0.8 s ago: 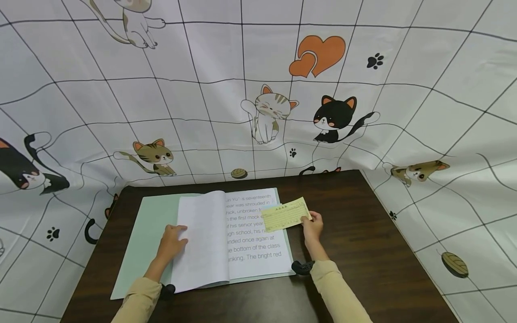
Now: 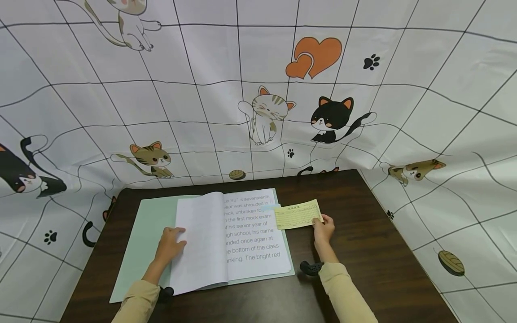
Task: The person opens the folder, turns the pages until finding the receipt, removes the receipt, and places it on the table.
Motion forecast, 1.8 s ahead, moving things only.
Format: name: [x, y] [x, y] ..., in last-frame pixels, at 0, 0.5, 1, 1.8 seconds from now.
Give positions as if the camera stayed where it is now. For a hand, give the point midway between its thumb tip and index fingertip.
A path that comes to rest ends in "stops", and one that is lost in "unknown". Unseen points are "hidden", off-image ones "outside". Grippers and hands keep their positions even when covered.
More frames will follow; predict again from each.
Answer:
yellow paper receipt: [298, 214] [305, 215] [309, 216] hidden
right hand: [313, 216] [321, 217] [324, 217] unknown

